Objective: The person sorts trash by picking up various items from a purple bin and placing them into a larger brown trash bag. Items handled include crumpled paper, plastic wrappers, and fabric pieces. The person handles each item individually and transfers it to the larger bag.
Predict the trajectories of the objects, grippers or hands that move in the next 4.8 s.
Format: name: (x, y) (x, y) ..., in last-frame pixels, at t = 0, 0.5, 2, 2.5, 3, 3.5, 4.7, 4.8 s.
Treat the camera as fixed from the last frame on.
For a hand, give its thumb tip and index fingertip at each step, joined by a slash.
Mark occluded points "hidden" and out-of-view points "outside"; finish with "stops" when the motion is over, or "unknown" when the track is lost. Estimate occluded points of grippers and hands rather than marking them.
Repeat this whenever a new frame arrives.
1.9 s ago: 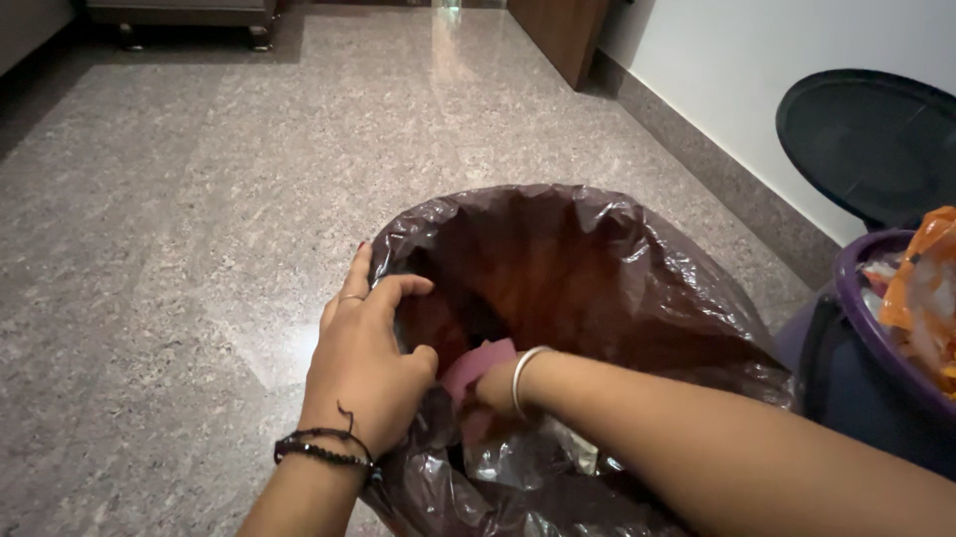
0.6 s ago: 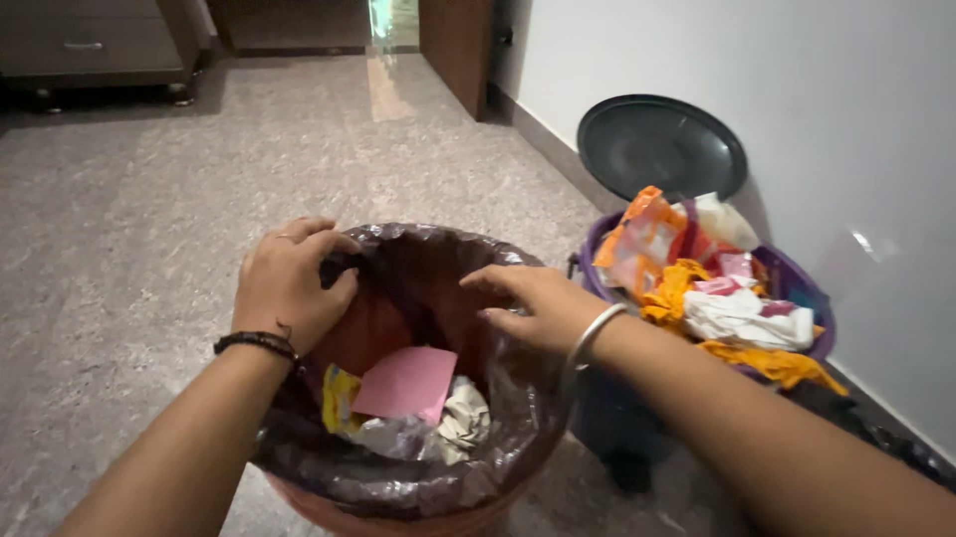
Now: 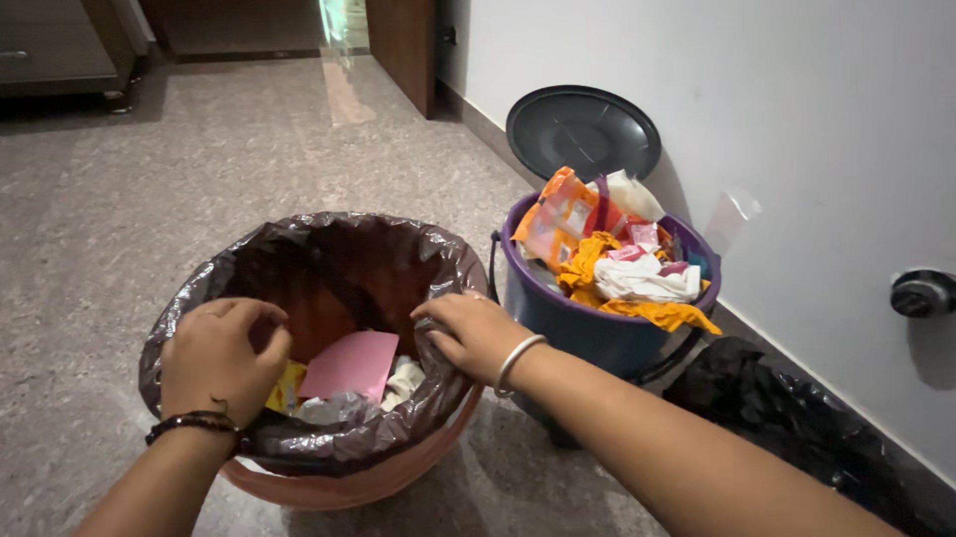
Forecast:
orange plastic food wrapper: (556, 218) (556, 218) (556, 218) (556, 218) (557, 231) (557, 241) (567, 220) (570, 217)
left hand: (282, 328)/(278, 320) (374, 318)/(367, 307) (531, 304)/(484, 275) (557, 302)/(517, 262) (546, 255)/(518, 220) (536, 258)/(513, 240) (518, 219)/(508, 199) (519, 215)/(509, 196)
right hand: (432, 337)/(417, 314) (437, 350)/(459, 305) (571, 338)/(562, 314) (590, 322)/(596, 311) (619, 233)/(608, 211) (607, 252)/(596, 233) (603, 257)/(598, 230) (589, 274)/(578, 231)

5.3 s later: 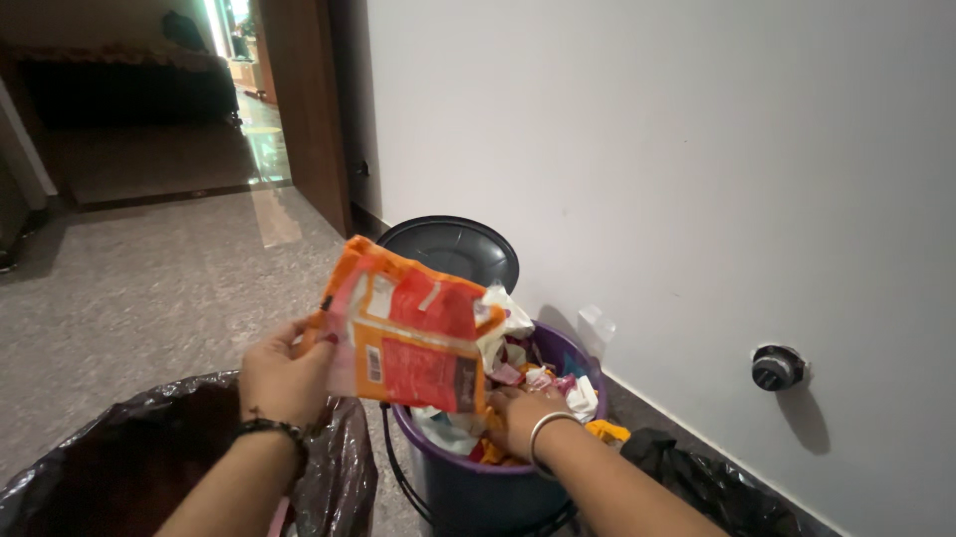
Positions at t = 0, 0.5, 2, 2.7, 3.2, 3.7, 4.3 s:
orange plastic food wrapper: (406, 328) (367, 320) (255, 384) (201, 470) (187, 473) (232, 430) (233, 488)
left hand: (331, 340)/(326, 322) (281, 367)/(278, 350) (204, 388)/(141, 410) (149, 455)/(175, 468) (132, 481)/(152, 476) (109, 485)/(88, 457) outside/(113, 497)
right hand: (490, 428)/(492, 401) (492, 308)/(456, 316) (296, 402)/(297, 381) (271, 420)/(257, 400) (259, 451)/(242, 419) (295, 422)/(277, 384) (277, 489)/(279, 483)

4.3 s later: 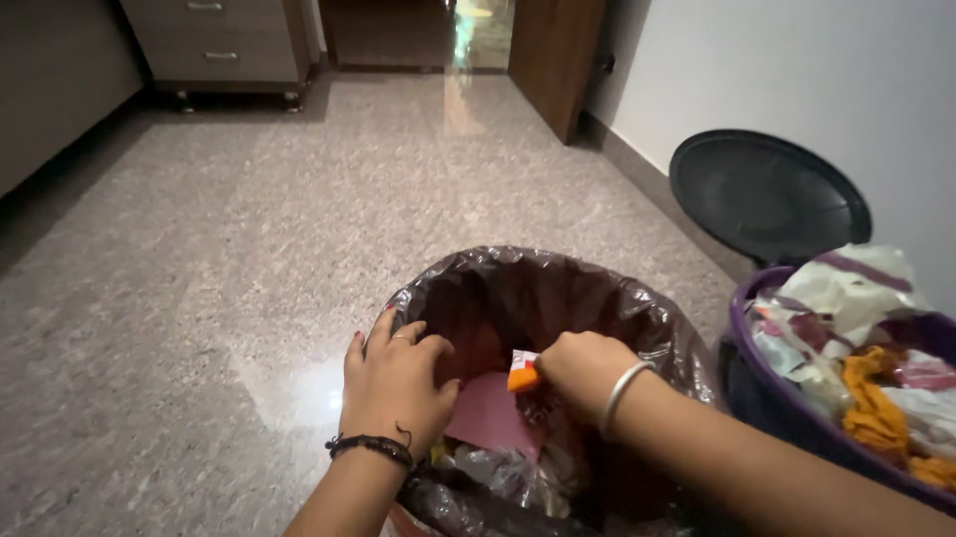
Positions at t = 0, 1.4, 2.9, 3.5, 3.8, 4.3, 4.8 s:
orange plastic food wrapper: (524, 371) (549, 455) hidden (545, 426) stops
left hand: (452, 385)/(449, 348) (439, 365)/(441, 343) (725, 359)/(686, 310) (817, 354)/(789, 306) (852, 372)/(836, 339) (819, 399)/(834, 360) (811, 396)/(822, 360)
right hand: (566, 387)/(561, 381) (547, 464)/(522, 442) (831, 367)/(800, 320) (926, 342)/(892, 312) outside/(920, 335) (925, 417)/(909, 388) outside/(939, 412)

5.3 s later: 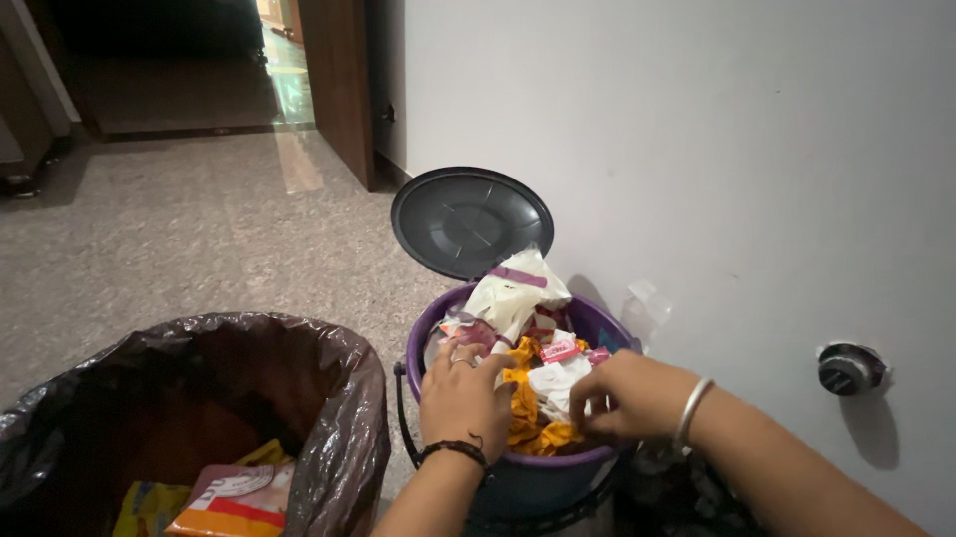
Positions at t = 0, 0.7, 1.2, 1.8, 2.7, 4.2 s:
orange fabric scrap: (550, 434) (516, 359) (519, 369) (520, 374) (485, 340) (206, 378)
left hand: (514, 387)/(512, 359) (507, 378)/(489, 339) (482, 365)/(492, 342) (479, 342)/(492, 324) (462, 333)/(472, 312) (146, 419)/(163, 381)
right hand: (590, 422)/(577, 419) (539, 321)/(528, 313) (548, 373)/(534, 345) (551, 388)/(529, 367) (515, 403)/(508, 370) (227, 385)/(213, 360)

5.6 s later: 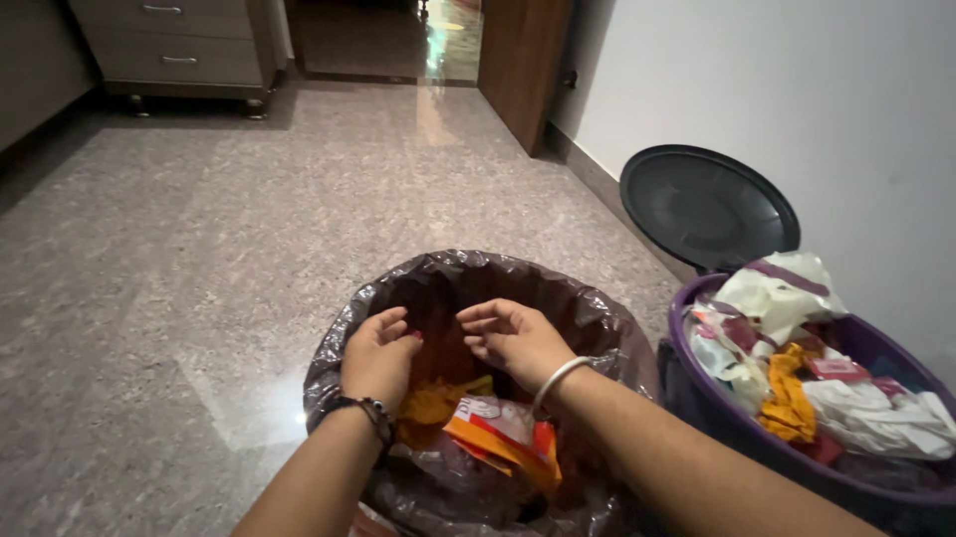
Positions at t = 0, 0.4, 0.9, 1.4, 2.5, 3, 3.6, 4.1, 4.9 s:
crumpled white paper: (881, 419) (881, 419) (881, 419) (881, 419) (881, 419) (851, 391) (850, 391) (879, 393) (858, 373)
left hand: (418, 338)/(403, 310) (425, 319)/(412, 293) (498, 304)/(496, 285) (623, 312)/(619, 299) (761, 344)/(760, 336) (786, 362)/(786, 344) (807, 394)/(822, 345) (802, 382)/(813, 357) (840, 397)/(834, 331)
right hand: (482, 339)/(464, 319) (490, 336)/(476, 321) (554, 339)/(544, 324) (698, 340)/(687, 325) (849, 350)/(837, 333) (821, 402)/(841, 362) (872, 392)/(850, 367) (864, 388)/(869, 361) (886, 362)/(862, 338)

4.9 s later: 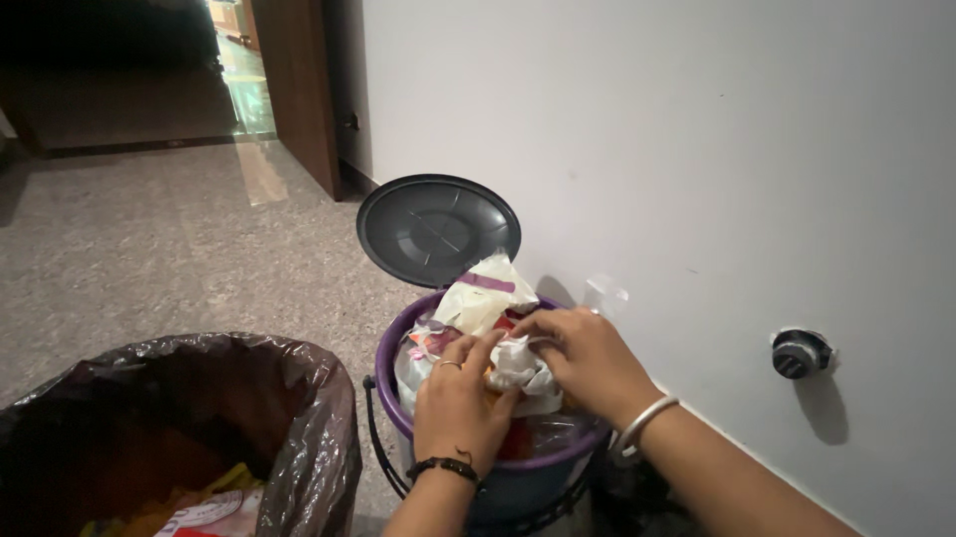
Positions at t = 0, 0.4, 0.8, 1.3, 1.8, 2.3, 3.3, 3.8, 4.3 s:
crumpled white paper: (517, 367) (509, 357) (501, 331) (491, 323) (472, 326) (449, 317) (130, 419) (166, 462) (179, 482)
left hand: (514, 392)/(500, 332) (499, 385)/(482, 359) (487, 365)/(472, 363) (469, 338)/(472, 336) (463, 347)/(425, 303) (429, 326)/(423, 312) (127, 422)/(118, 407) (119, 471)/(105, 441) (133, 454)/(141, 435)
right hand: (537, 351)/(519, 334) (526, 325)/(518, 315) (537, 352)/(542, 328) (498, 362)/(521, 312) (509, 364)/(514, 275) (491, 364)/(488, 323) (209, 395)/(255, 334) (209, 437)/(260, 395) (233, 448)/(244, 438)

